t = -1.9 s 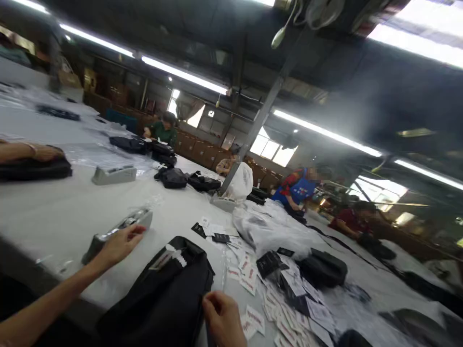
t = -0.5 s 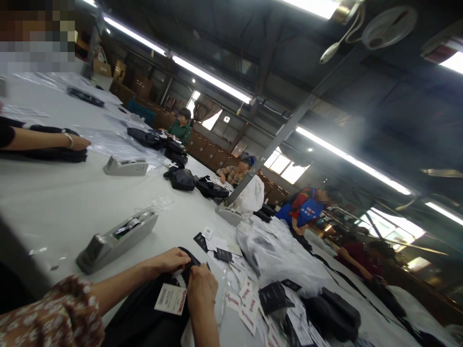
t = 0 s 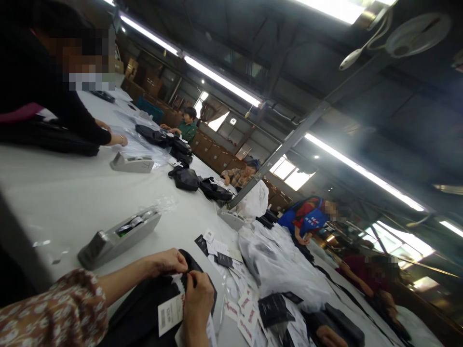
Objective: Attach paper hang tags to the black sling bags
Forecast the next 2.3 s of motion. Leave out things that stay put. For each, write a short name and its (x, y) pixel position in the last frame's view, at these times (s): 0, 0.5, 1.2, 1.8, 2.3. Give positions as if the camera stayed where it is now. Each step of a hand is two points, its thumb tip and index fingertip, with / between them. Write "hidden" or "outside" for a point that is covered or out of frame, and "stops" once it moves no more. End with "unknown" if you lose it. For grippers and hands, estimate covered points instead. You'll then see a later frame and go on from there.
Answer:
black sling bag: (153, 310) (152, 311) (151, 310) (155, 304) (160, 297)
black and white hang tag set: (211, 323) (212, 310) (225, 296) (223, 291) (222, 283)
left hand: (187, 271)/(186, 273) (186, 271)/(187, 272) (189, 253)/(191, 257) (198, 263)/(200, 261) (199, 263)/(198, 268)
right hand: (194, 273)/(188, 274) (193, 272)/(187, 274) (200, 273)/(197, 268) (204, 264)/(197, 267) (204, 265)/(199, 269)

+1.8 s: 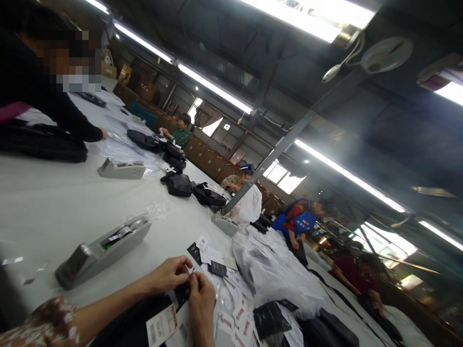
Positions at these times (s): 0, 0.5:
black sling bag: (141, 323) (147, 314)

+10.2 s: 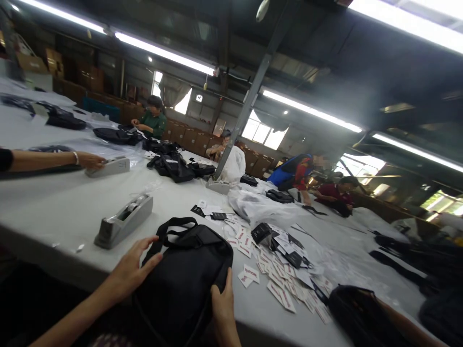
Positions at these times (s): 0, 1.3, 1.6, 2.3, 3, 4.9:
black sling bag: (184, 281) (204, 247) (192, 240) (195, 221) (196, 214) (213, 212)
left hand: (160, 260)/(159, 245) (199, 233)/(200, 231) (215, 213)/(213, 210) (190, 226)/(194, 224) (207, 195)/(214, 193) (214, 208)/(215, 211)

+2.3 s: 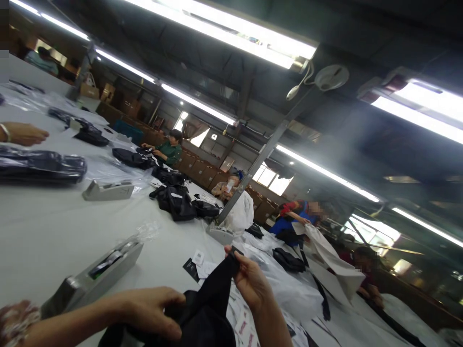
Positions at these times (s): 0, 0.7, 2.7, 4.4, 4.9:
black sling bag: (184, 323) (191, 323) (213, 306) outside (195, 340)
left hand: (175, 335)/(182, 325) (212, 284)/(220, 275) (214, 296)/(213, 291) (214, 293)/(219, 300) unknown
right hand: (235, 250)/(234, 244) (255, 212)/(250, 205) (254, 200)/(249, 199) unknown

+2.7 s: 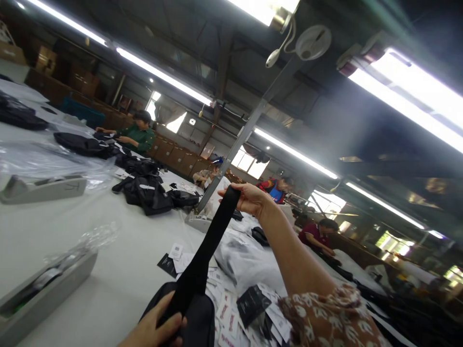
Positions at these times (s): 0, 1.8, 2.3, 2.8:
black sling bag: (181, 320) outside outside outside
left hand: (184, 304)/(187, 293) (190, 292)/(195, 298) unknown

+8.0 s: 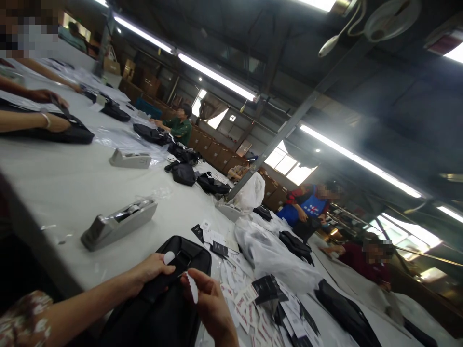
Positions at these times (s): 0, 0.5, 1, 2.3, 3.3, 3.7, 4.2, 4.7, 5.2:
white hang tag with red logo: (191, 286) (176, 258) (170, 254) hidden hidden (162, 266) (164, 265) (174, 271) (171, 265)
thin tag string: hidden hidden hidden hidden hidden (252, 323) (257, 301) (207, 279) (204, 276)
left hand: (180, 266)/(177, 268) (173, 271)/(173, 270) (168, 251)/(168, 256) (172, 251)/(169, 258) unknown
right hand: (187, 292)/(189, 271) (178, 261)/(176, 261) (175, 253)/(173, 262) (174, 259)/(169, 255) (227, 294)/(223, 291) (254, 320)/(250, 326) (261, 304)/(256, 308) (214, 282)/(211, 289) (205, 274)/(201, 280)

